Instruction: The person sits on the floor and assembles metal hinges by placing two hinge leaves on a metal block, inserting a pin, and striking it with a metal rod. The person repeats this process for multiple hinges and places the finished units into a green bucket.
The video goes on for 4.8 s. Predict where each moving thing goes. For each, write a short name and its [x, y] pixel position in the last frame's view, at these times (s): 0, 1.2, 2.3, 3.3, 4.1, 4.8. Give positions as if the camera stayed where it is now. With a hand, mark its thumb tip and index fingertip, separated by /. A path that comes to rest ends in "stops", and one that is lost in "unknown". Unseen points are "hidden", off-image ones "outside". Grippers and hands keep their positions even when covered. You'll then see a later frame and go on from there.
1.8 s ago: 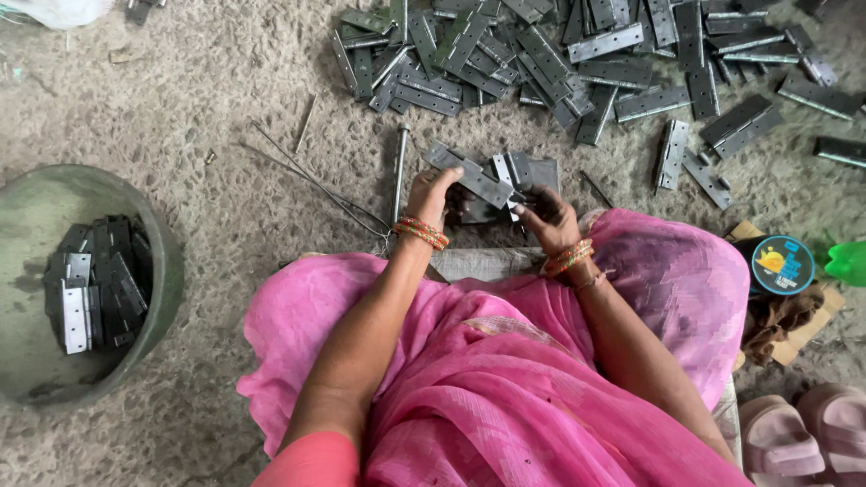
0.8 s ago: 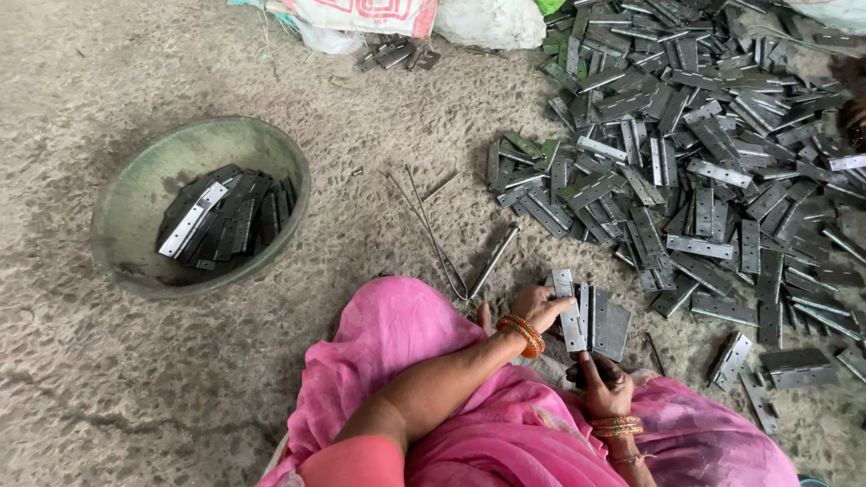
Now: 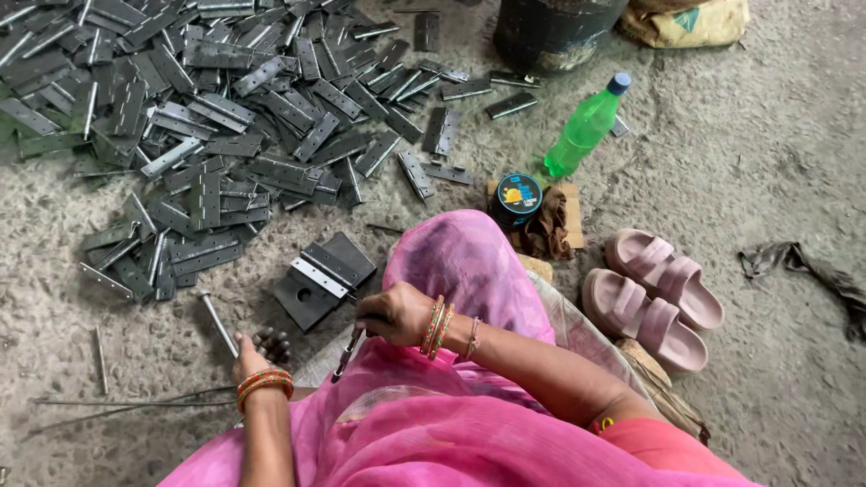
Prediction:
dark steel hinge: hidden hidden hidden [337, 181] [332, 217] [339, 257]
left hand: [233, 329]/[267, 328] [273, 319]/[296, 329] [231, 277]/[253, 283] [229, 256]/[256, 260] [219, 257]/[247, 263] [226, 259]/[252, 266]
right hand: [361, 325]/[367, 324] outside [372, 205]/[365, 200] [313, 178]/[319, 157] [333, 213]/[334, 207] [333, 263]/[339, 252]

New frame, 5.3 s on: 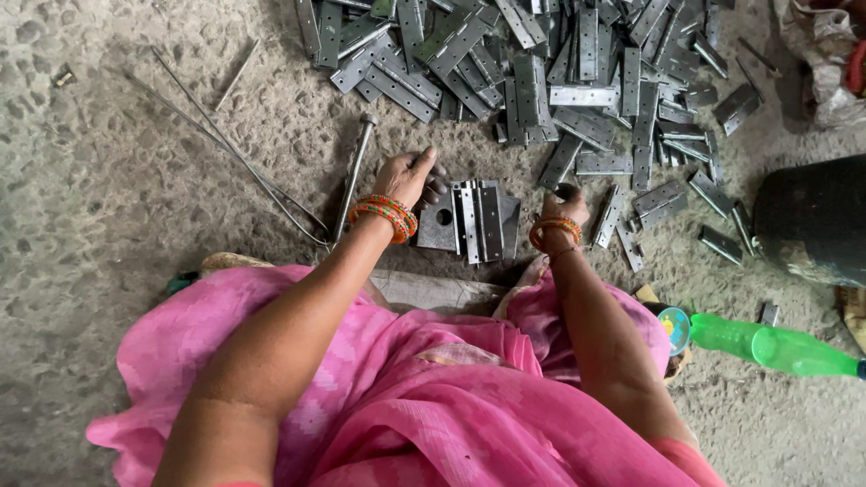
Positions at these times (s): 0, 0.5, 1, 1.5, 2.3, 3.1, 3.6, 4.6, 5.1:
dark grey steel hinge: [560, 161] [566, 152] [519, 188] [514, 178] [486, 181] [439, 188] [500, 213] [527, 224] [527, 222]
left hand: [432, 146]/[440, 172] [440, 141]/[449, 169] [439, 145]/[446, 172] [442, 147]/[451, 174] [481, 201]/[457, 177] [422, 220]/[423, 198] [472, 242]/[478, 215] [509, 262]/[505, 241] [495, 249]/[498, 231]
right hand: [546, 181]/[562, 178] [540, 167]/[577, 161] [533, 199]/[531, 185] [516, 169]/[525, 171] [490, 188]/[489, 177] [493, 228]/[496, 209] [518, 213]/[507, 211] [541, 230]/[521, 229] [536, 225]/[527, 226]

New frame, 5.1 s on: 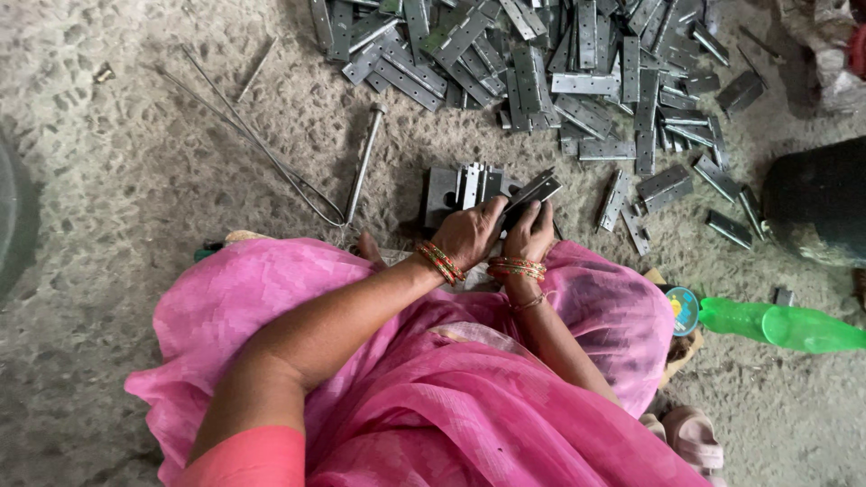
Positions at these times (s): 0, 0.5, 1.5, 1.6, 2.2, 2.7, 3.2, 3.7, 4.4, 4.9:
dark grey steel hinge: [528, 199] [523, 199] [465, 203] [455, 195] [473, 200] stops
shiny steel hinge: [613, 200] [613, 200] [613, 200] [613, 200] [613, 200] [613, 200] [616, 192] [608, 193] [577, 197] [440, 187]
left hand: [497, 222]/[499, 205] [494, 233]/[493, 217] [455, 225]/[446, 222] [443, 209]/[432, 207] [475, 250]/[471, 223] [466, 235]/[465, 216] [468, 226]/[461, 212] [469, 222]/[464, 207] [475, 217]/[469, 202] [459, 187]/[444, 207]
right hand: [536, 200]/[527, 202] [562, 180]/[520, 185] [519, 196]/[511, 196] [527, 194]/[520, 191] [506, 196]/[505, 184] [542, 178]/[550, 175] [584, 209]/[600, 218] [578, 207]/[616, 211] [583, 173]/[576, 189] [442, 224]/[450, 209]

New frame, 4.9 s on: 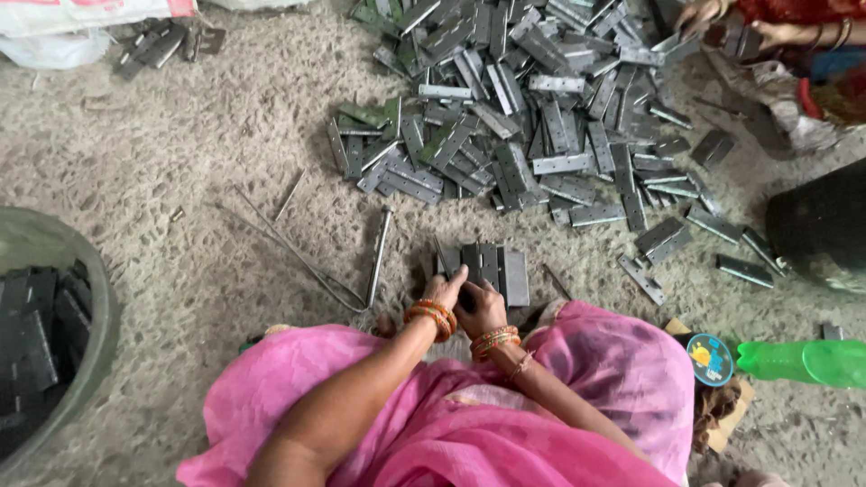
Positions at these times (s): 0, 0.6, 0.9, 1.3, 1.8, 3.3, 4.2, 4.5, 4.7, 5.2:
shiny steel hinge: [449, 266] [441, 214] [442, 254] [505, 269] [525, 284] [448, 256] [444, 256] [477, 270] [511, 301] [507, 314]
left hand: [467, 264]/[457, 285] [447, 234]/[438, 224] [441, 267]/[432, 261] [486, 291]/[487, 274] [511, 313]/[506, 293] [443, 282]/[433, 265] [441, 283]/[429, 273] [471, 296]/[460, 288] [488, 332]/[476, 307] [486, 328]/[475, 311]
right hand: [455, 299]/[460, 285] [510, 294]/[511, 278] [504, 297]/[504, 281] [530, 271]/[516, 267] [539, 276]/[522, 272] [477, 304]/[477, 273] [476, 303]/[476, 272] [491, 285]/[494, 271] [502, 289]/[496, 288] [497, 311]/[494, 289]

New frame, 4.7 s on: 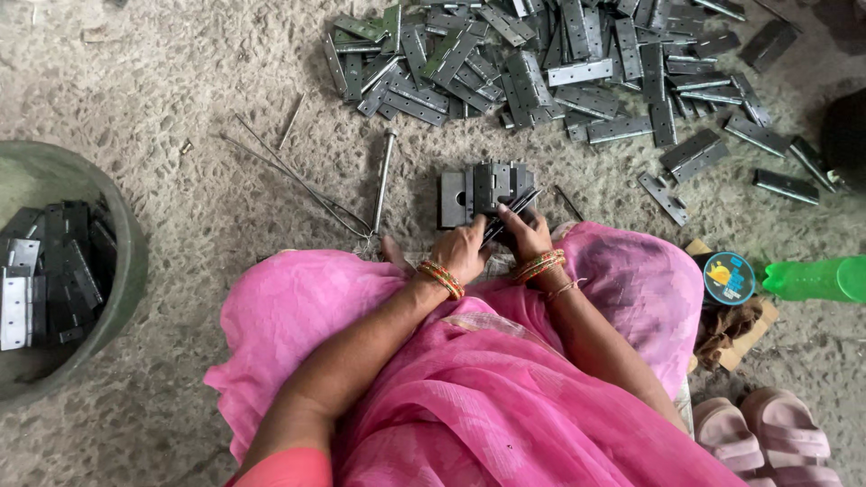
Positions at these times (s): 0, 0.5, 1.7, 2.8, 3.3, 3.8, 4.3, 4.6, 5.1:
shiny steel hinge: [510, 215] [502, 221] [494, 225] [497, 196] [499, 197] hidden hidden hidden hidden
stack of steel hinges: [495, 188] [495, 188] [495, 188] [502, 196] [504, 197] [533, 191] stops
left hand: [489, 249]/[478, 225] [483, 242]/[473, 226] [468, 226]/[478, 223] [491, 219]/[482, 200] [492, 211]/[475, 194] [522, 200]/[509, 178] [515, 195]/[511, 174] [515, 195]/[510, 178] [522, 191]/[505, 182]
right hand: [504, 206]/[499, 206] [495, 225]/[494, 204] [495, 230]/[484, 216] [533, 188]/[539, 187] [537, 180]/[541, 186] [519, 186]/[554, 206] [526, 189]/[560, 205] [519, 189]/[550, 206] [524, 182]/[543, 204]

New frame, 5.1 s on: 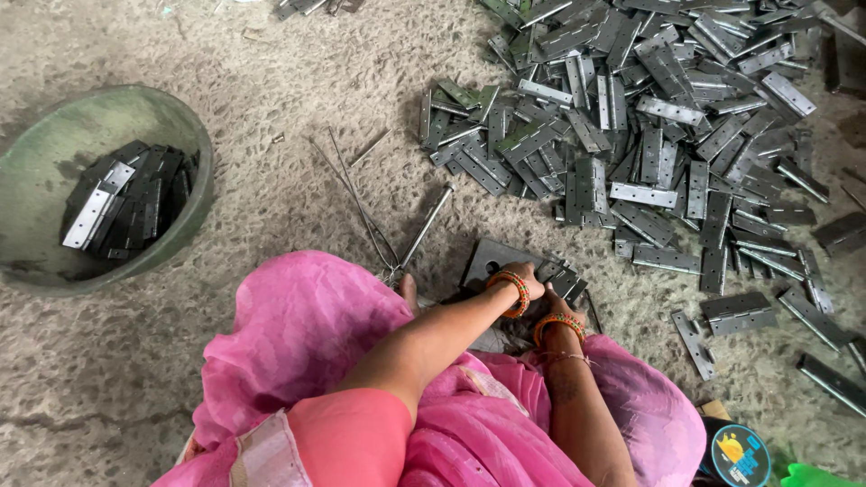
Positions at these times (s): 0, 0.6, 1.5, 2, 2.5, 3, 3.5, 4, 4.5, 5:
stack of steel hinges: [556, 284] [550, 284] [524, 283] [523, 288] [508, 280] [540, 268] [523, 276] [541, 275] [539, 273] [535, 273]
left hand: [541, 285]/[530, 271] [544, 290]/[527, 277] [521, 298]/[499, 277] [526, 292]/[506, 289] [513, 290]/[491, 280] [525, 282]/[530, 251] [516, 290]/[520, 259] [528, 285]/[536, 254] [521, 290]/[530, 258] [437, 233]/[430, 220]
right hand: [547, 278]/[559, 305] [553, 274]/[553, 299] [523, 281]/[532, 305] [523, 284]/[541, 312] [510, 283]/[517, 300] [529, 282]/[545, 268] [508, 289]/[518, 269] [524, 283]/[537, 264] [518, 278]/[529, 263] [520, 278]/[531, 269]

